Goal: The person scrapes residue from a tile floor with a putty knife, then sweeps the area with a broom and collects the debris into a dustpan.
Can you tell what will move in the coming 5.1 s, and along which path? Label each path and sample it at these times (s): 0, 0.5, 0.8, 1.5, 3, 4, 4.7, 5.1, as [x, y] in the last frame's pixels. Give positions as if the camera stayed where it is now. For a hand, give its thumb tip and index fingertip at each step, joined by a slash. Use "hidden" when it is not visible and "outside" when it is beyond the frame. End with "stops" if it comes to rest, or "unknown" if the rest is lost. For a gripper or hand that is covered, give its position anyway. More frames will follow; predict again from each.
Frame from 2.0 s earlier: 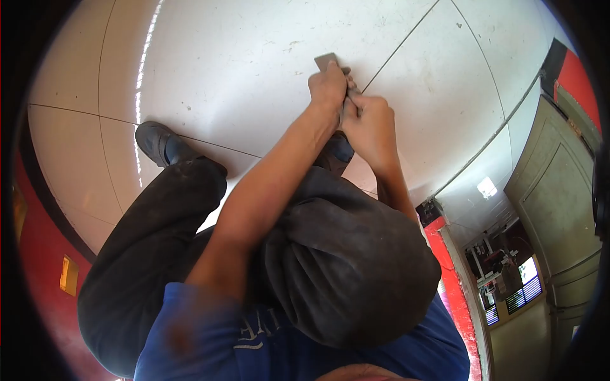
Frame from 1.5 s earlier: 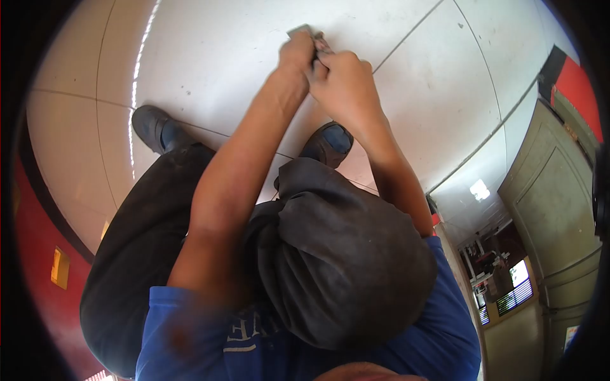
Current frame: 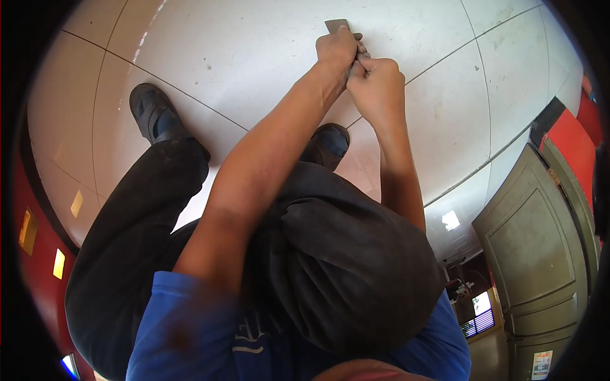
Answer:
metal putty knife with red and cream handle: [351, 48] [350, 95] [356, 94] [346, 118] [324, 81] [308, 73] [318, 45] [304, 81]
left hand: [343, 29]/[360, 41] [344, 77]/[357, 90] [353, 74]/[361, 84] [344, 96]/[353, 109] [315, 59]/[327, 65] [300, 51]/[314, 60] [318, 33]/[327, 42] [297, 61]/[312, 67]
right hand: [361, 70]/[359, 78] [357, 107]/[358, 106] [362, 107]/[360, 106] [352, 132]/[349, 137] [325, 102]/[330, 107] [319, 102]/[316, 90] [325, 79]/[319, 81] [308, 106]/[310, 111]

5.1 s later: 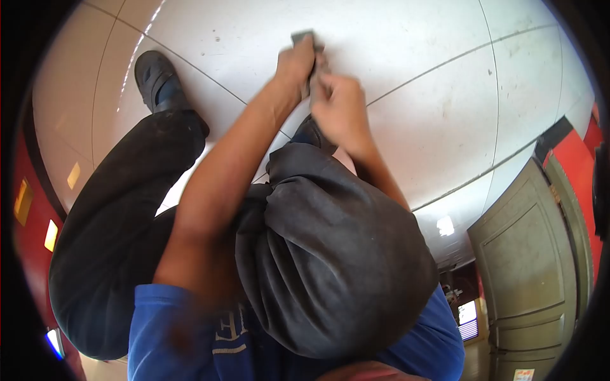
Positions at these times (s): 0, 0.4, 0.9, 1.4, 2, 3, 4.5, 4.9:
metal putty knife with red and cream handle: [314, 59] [240, 52] [247, 68] [221, 62] [223, 49] [219, 79] [217, 35] [214, 62]
left hand: [308, 40]/[323, 48] [232, 36]/[248, 39] [237, 50]/[255, 51] [225, 44]/[237, 42] [228, 36]/[241, 37] [215, 57]/[229, 58] [214, 24]/[227, 20] [203, 48]/[222, 48]
right hand: [316, 83]/[317, 89] [238, 76]/[245, 78] [243, 85]/[245, 75] [212, 81]/[219, 77] [222, 72]/[231, 62] [207, 103]/[213, 90] [216, 50]/[222, 44] [216, 80]/[220, 68]

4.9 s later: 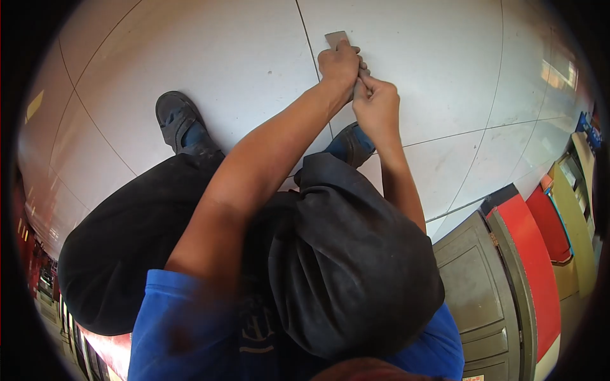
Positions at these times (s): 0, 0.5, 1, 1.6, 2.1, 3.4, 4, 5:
metal putty knife with red and cream handle: [352, 61] [293, 86] [295, 95] [291, 75] [471, 162] [432, 188] stops
left hand: [343, 39]/[357, 53] [277, 69]/[292, 73] [281, 77]/[300, 83] [272, 54]/[294, 60] outside [485, 72]/[503, 57] [487, 7]/outside outside
right hand: [359, 80]/[358, 71] [297, 105]/[299, 107] [307, 117]/[310, 118] [311, 95]/[307, 88] [469, 178]/[468, 165] [428, 192]/[429, 186] [427, 193]/[427, 184] [431, 189]/[427, 184]

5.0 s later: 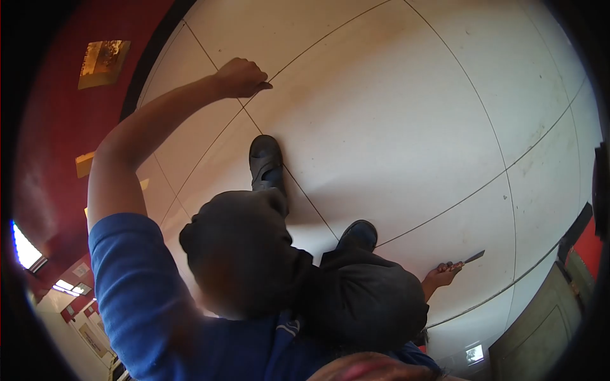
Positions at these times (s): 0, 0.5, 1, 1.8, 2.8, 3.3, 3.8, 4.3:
metal putty knife with red and cream handle: [462, 263] [463, 272] [416, 230] hidden hidden hidden hidden hidden
left hand: [267, 88]/[251, 83] [232, 54]/[212, 50] [323, 67]/[319, 45] [262, 80]/[261, 58] [217, 133]/[209, 115] [182, 132]/[173, 140] [177, 195]/[172, 198] [226, 142]/[212, 129]
right hand: [463, 264]/[460, 260] [462, 279]/[458, 273] [419, 241]/[409, 241] [466, 281]/[473, 268] unknown

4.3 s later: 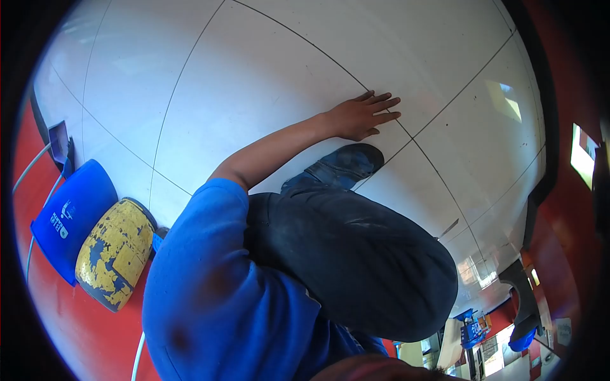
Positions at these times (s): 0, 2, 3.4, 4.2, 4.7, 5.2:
metal putty knife with red and cream handle: hidden [334, 190] [320, 97] [354, 130] [330, 143] [340, 132]
left hand: [377, 132]/[395, 108] outside [187, 96]/[213, 74] [179, 105]/[197, 77] [178, 107]/[207, 75] [187, 122]/[201, 83]

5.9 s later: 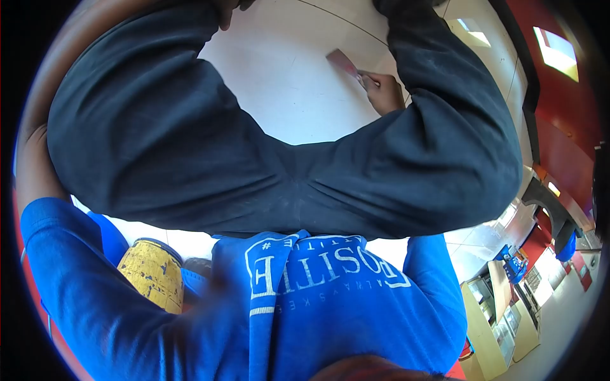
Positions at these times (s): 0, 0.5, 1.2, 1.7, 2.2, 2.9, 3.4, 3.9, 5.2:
metal putty knife with red and cream handle: [357, 74] [354, 100] [452, 142] [367, 168] [372, 191] [394, 193] [401, 181] [389, 192] [405, 171]
left hand: [271, 145]/[293, 117] [246, 115]/[271, 92] [345, 138]/[365, 141] [335, 137]/[334, 131] [341, 153]/[341, 150] [340, 139]/[338, 136] [312, 120]/[313, 112] [313, 101]/[313, 91] outside
right hand: [359, 74]/[357, 73] [364, 103]/[356, 95] [454, 149]/[450, 143] [372, 181]/[370, 171] [372, 193]/[369, 185] [399, 194]/[396, 187] [402, 193]/[398, 187] [394, 197]/[391, 191] [403, 183]/[400, 178]

